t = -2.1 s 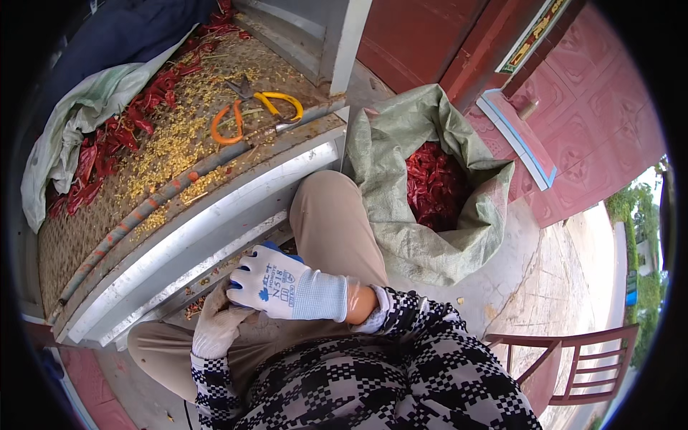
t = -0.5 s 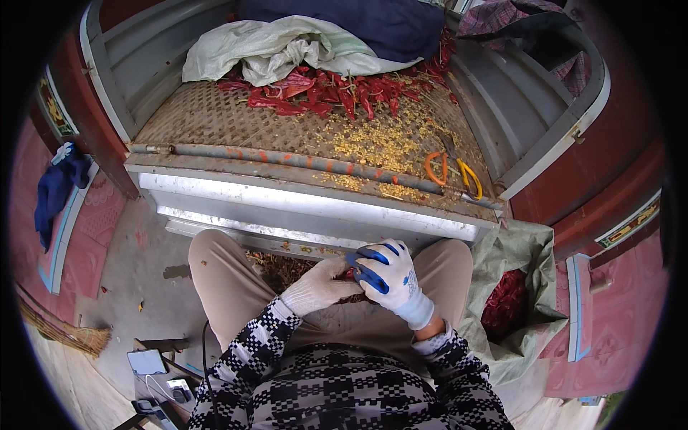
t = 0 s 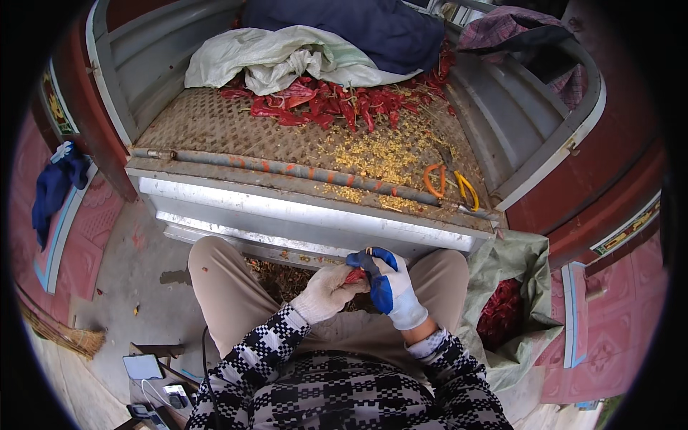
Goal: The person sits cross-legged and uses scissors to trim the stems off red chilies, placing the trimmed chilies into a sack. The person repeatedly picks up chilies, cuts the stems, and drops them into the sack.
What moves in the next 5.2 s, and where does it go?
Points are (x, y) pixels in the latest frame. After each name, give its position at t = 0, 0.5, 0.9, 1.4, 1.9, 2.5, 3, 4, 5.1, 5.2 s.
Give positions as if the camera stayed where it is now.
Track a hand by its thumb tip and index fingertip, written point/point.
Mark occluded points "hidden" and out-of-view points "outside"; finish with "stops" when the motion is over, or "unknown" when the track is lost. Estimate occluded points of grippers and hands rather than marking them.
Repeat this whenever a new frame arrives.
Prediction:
orange and yellow scissors: (449, 177) (449, 177) (449, 177) (449, 177) (449, 177) (449, 177) (449, 177) (440, 176) (446, 232) (401, 263)
handful of red chilies: (354, 276) (335, 257) (314, 252) (303, 244) (318, 246) (316, 252) (324, 260) (321, 253) (315, 251) (315, 253)
left hand: (360, 287)/(363, 282) (346, 268)/(351, 265) (330, 262)/(333, 257) (315, 249)/(328, 244) (322, 248)/(334, 242) (327, 252)/(333, 261) (332, 266)/(339, 265) (327, 259)/(339, 250) (324, 256)/(334, 253) (324, 256)/(333, 252)
right hand: (356, 269)/(351, 261) (367, 245)/(361, 236) (355, 139)/(372, 133) (376, 174)/(385, 174) (333, 282)/(343, 270) (332, 259)/(330, 233) (346, 239)/(335, 245) (438, 183)/(462, 170) (445, 252)/(442, 227) (408, 283)/(409, 251)

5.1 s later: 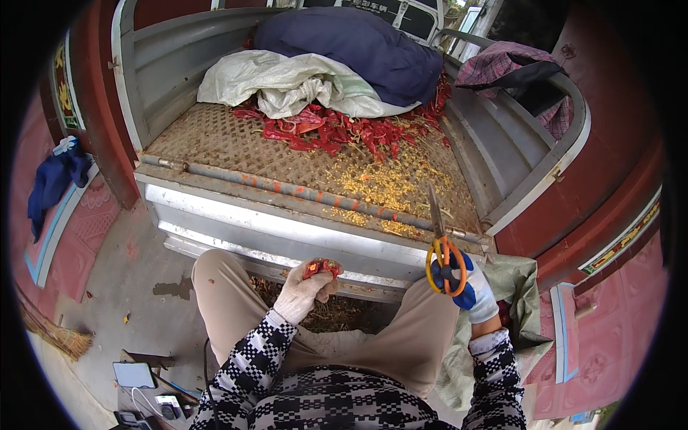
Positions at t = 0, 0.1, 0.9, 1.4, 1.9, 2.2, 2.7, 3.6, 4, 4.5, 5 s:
orange and yellow scissors: (443, 253) (403, 280) (371, 301) (374, 306) (389, 313) (451, 227) (454, 223) (460, 215) stops
handful of red chilies: (320, 269) (321, 270) (316, 278) (315, 282) (326, 285) (327, 281) (325, 275) (313, 270) (319, 268) (316, 266) (317, 273)
left hand: (330, 273)/(338, 271) (329, 273)/(337, 270) (331, 283)/(333, 274) (332, 288)/(335, 279) (336, 289)/(341, 291) (335, 287)/(339, 287) (332, 288)/(340, 276) (326, 278)/(332, 272) (335, 276)/(331, 281) (327, 273)/(324, 278) (330, 288)/(334, 286)
right hand: (441, 271)/(439, 250) (407, 299)/(408, 271) (371, 334)/(385, 287) (372, 326)/(385, 294) (389, 325)/(399, 297) (446, 232)/(463, 220) (398, 158)/(410, 149) (394, 200)/(384, 180) (337, 265)/(323, 237) (349, 283)/(342, 252) (346, 291)/(337, 265)

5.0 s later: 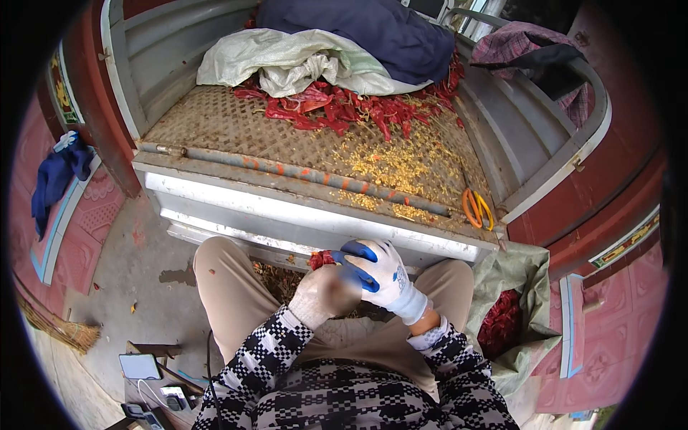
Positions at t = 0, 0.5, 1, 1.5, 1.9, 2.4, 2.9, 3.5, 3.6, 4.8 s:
handful of red chilies: (323, 260) (326, 260) (323, 262) (316, 255) (305, 257) (314, 252) (320, 261) (323, 267) (325, 268) (318, 262)
left hand: (336, 276)/(340, 274) (347, 288)/(351, 282) (335, 273)/(335, 281) (323, 271)/(332, 261) (318, 274)/(322, 265) (330, 261)/(338, 243) (342, 272)/(345, 262) (338, 279)/(342, 277) (337, 279)/(342, 278) (333, 279)/(341, 261)
right hand: (353, 281)/(343, 254) (349, 277)/(342, 261) (356, 254)/(351, 244) (395, 173)/(405, 161) (388, 133)/(397, 133) (381, 247)/(369, 253) (353, 278)/(353, 270) (347, 271)/(344, 255) (351, 266)/(347, 255) (409, 141)/(425, 138)

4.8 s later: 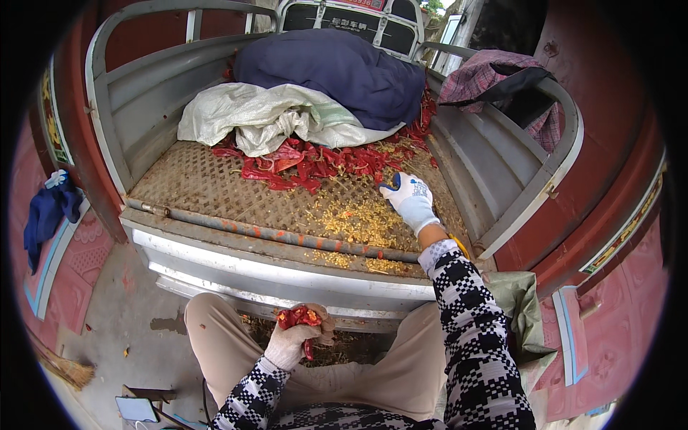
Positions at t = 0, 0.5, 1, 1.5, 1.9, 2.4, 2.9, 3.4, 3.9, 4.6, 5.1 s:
handful of red chilies: (299, 318) (293, 311) (302, 316) (304, 320) (308, 319) (319, 322) (416, 326) hidden hidden hidden hidden
left hand: (314, 333)/(321, 315) (312, 326)/(311, 310) (321, 322)/(326, 304) (328, 329)/(332, 323) (326, 329)/(331, 324) (327, 330)/(331, 305) (379, 370)/(369, 300) (346, 345)/(355, 314) (327, 333)/(331, 310) (331, 346)/(338, 331) (341, 373)/(349, 351)
right hand: (382, 192)/(397, 185) (393, 187)/(395, 189) (335, 317)/(329, 317) (331, 320)/(322, 305) (338, 303)/(331, 298) (330, 338)/(347, 296) (406, 335)/(422, 308) (459, 245)/(469, 225) (358, 182)/(366, 159) (431, 154)/(440, 150) (416, 154)/(428, 153)

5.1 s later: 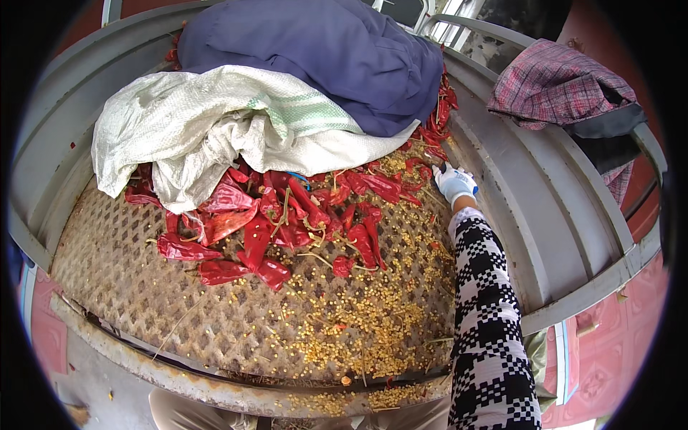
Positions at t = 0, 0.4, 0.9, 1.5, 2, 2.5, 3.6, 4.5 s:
pile of red chilies: (357, 210) (357, 210) (358, 208) (326, 261) (329, 351) (331, 356) stops
few red chilies: hidden hidden hidden hidden hidden (398, 309) outside outside
left hand: outside outside outside outside outside/(349, 420) outside/(345, 417) outside/(330, 425) outside
right hand: (434, 165)/(447, 161) (420, 151)/(432, 140) (390, 158)/(393, 145) (337, 191)/(345, 173) (380, 240)/(364, 213) (401, 325)/(416, 299) outside outside

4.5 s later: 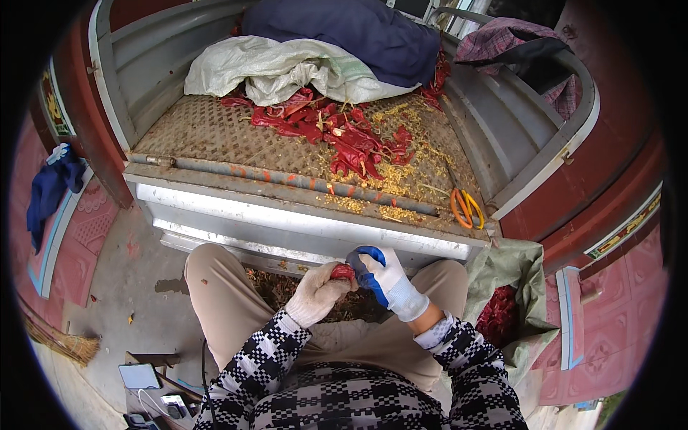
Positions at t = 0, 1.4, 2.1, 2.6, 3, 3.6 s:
few red chilies: (342, 273) (349, 282) (348, 286) (322, 269) (310, 265) (329, 267)
left hand: (346, 287)/(353, 285) (351, 288)/(339, 283) (349, 296)/(346, 283) (332, 273)/(330, 266) (321, 268)/(325, 263) (341, 277)/(342, 252)
right hand: (352, 257)/(347, 264) (360, 267)/(355, 271) (360, 268)/(355, 271) (363, 213)/(377, 199) (369, 154)/(374, 163) (349, 262)/(354, 256)

